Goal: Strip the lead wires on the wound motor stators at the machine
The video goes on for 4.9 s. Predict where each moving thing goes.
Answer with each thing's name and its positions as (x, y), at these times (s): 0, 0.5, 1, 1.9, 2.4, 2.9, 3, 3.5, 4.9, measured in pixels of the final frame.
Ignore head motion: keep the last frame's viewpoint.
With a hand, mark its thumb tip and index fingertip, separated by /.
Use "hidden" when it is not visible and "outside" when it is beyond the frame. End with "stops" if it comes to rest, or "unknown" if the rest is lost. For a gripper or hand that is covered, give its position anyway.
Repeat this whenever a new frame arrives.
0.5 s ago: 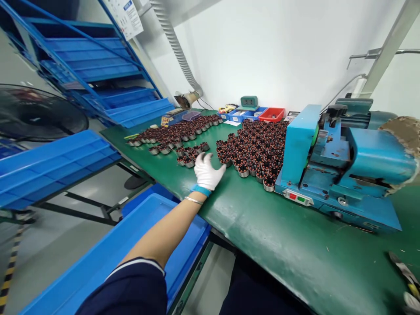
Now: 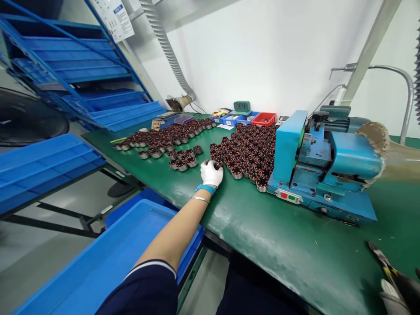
copper-wound motor stator: (215, 166) (255, 189) (341, 234) (344, 235) (344, 196) (346, 193) (347, 195) (339, 213) (330, 215)
left hand: (222, 169)/(217, 165) (255, 193)/(250, 190) (330, 239)/(332, 219) (339, 244)/(337, 215) (349, 205)/(340, 186) (347, 201)/(339, 184) (348, 200)/(340, 184) (342, 224)/(337, 197) (346, 224)/(334, 204)

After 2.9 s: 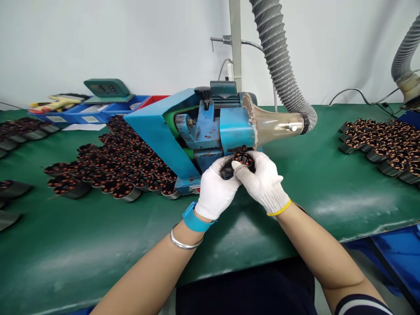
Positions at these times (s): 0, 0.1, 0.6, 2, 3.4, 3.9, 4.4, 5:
copper-wound motor stator: (242, 164) (243, 165) (239, 185) (236, 189) (238, 162) (239, 178) (239, 180) (235, 175)
left hand: (244, 171)/(238, 158) (243, 170)/(238, 158) (245, 192)/(235, 172) (249, 189)/(238, 178) (249, 164)/(240, 159) (248, 184)/(234, 171) (249, 183)/(236, 173) (244, 180)/(233, 166)
right hand: (236, 164)/(239, 161) (236, 164)/(239, 159) (233, 200)/(237, 168) (263, 160)/(260, 167) (245, 158)/(239, 154) (244, 180)/(243, 168) (250, 168)/(249, 169) (230, 187)/(232, 166)

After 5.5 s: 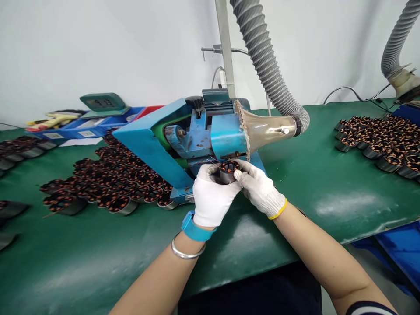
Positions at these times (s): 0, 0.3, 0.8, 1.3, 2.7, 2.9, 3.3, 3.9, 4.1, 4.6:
copper-wound motor stator: (227, 171) (231, 170) (232, 175) (182, 235) hidden hidden hidden hidden hidden hidden
copper-wound motor stator: hidden hidden hidden hidden (214, 212) (226, 197) (234, 190) (238, 169) (238, 166) (237, 170)
left hand: (241, 175)/(223, 168) (243, 175)/(226, 168) (243, 182)/(226, 172) (189, 239)/(180, 221) (218, 223)/(216, 200) (227, 205)/(221, 186) (217, 196)/(213, 189) (247, 171)/(240, 166) (245, 169)/(239, 162) (247, 175)/(235, 162)
right hand: (232, 172)/(226, 161) (236, 171)/(231, 161) (234, 181)/(234, 165) (225, 225)/(220, 198) (227, 225)/(208, 197) (236, 208)/(223, 183) (231, 203)/(231, 177) (232, 185)/(238, 163) (232, 179)/(239, 158) (233, 181)/(238, 159)

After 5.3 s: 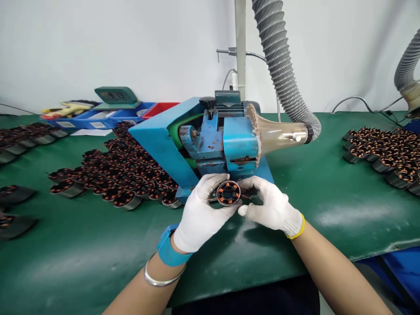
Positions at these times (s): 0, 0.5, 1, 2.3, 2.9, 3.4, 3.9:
copper-wound motor stator: (228, 193) (238, 203) (238, 178) (242, 183) (240, 188) (242, 185) (243, 175)
left hand: (239, 198)/(228, 177) (244, 213)/(242, 190) (252, 183)/(237, 170) (257, 189)/(243, 175) (255, 190)/(238, 176) (256, 191)/(240, 172) unknown
right hand: (238, 212)/(237, 188) (260, 178)/(262, 186) (235, 184)/(238, 168) (242, 191)/(245, 173) (246, 192)/(243, 176) unknown

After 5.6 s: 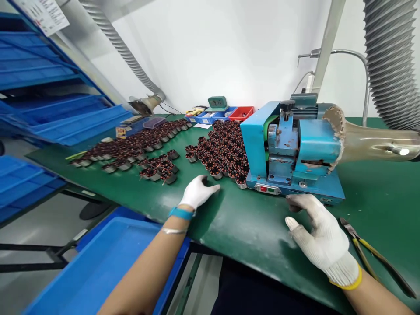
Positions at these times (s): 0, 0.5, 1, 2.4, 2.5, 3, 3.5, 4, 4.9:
copper-wound motor stator: (206, 182) (222, 192) (310, 186) (308, 196) (306, 195) (305, 193) (298, 189) (308, 187) (314, 174)
left hand: (218, 186)/(206, 177) (233, 195)/(222, 184) (319, 200)/(305, 176) (310, 204)/(304, 184) (306, 203)/(302, 182) (304, 204)/(308, 182) (295, 199)/(300, 179) (321, 203)/(306, 180) (323, 183)/(312, 171)
right hand: (289, 217)/(288, 199) (274, 233)/(273, 209) (300, 198)/(311, 175) (312, 211)/(311, 177) (317, 210)/(308, 182) (329, 201)/(324, 172) (352, 192)/(338, 182) (302, 198)/(308, 178) (324, 181)/(317, 169)

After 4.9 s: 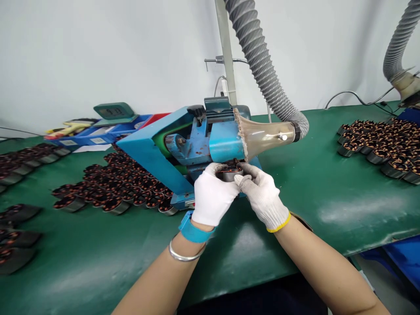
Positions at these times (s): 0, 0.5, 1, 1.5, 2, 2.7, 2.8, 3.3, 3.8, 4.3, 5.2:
copper-wound motor stator: (230, 172) (233, 180) (230, 188) (226, 179) (230, 175) (197, 233) (126, 248) (44, 225) stops
copper-wound motor stator: hidden hidden hidden hidden hidden (106, 206) (106, 206) (125, 217) (151, 232) (220, 209) (233, 181)
left hand: (243, 177)/(233, 169) (244, 187)/(230, 174) (243, 190)/(226, 181) (238, 181)/(224, 172) (240, 179)/(228, 170) (199, 238)/(190, 218) (134, 254)/(104, 248) unknown
right hand: (234, 177)/(233, 167) (234, 188)/(236, 171) (266, 162)/(262, 168) (227, 179)/(225, 170) (233, 176)/(230, 168) (227, 219)/(228, 190) (222, 228)/(223, 196) (219, 222)/(218, 201) (205, 251)/(200, 218) (216, 230)/(214, 198) (229, 191)/(234, 170)

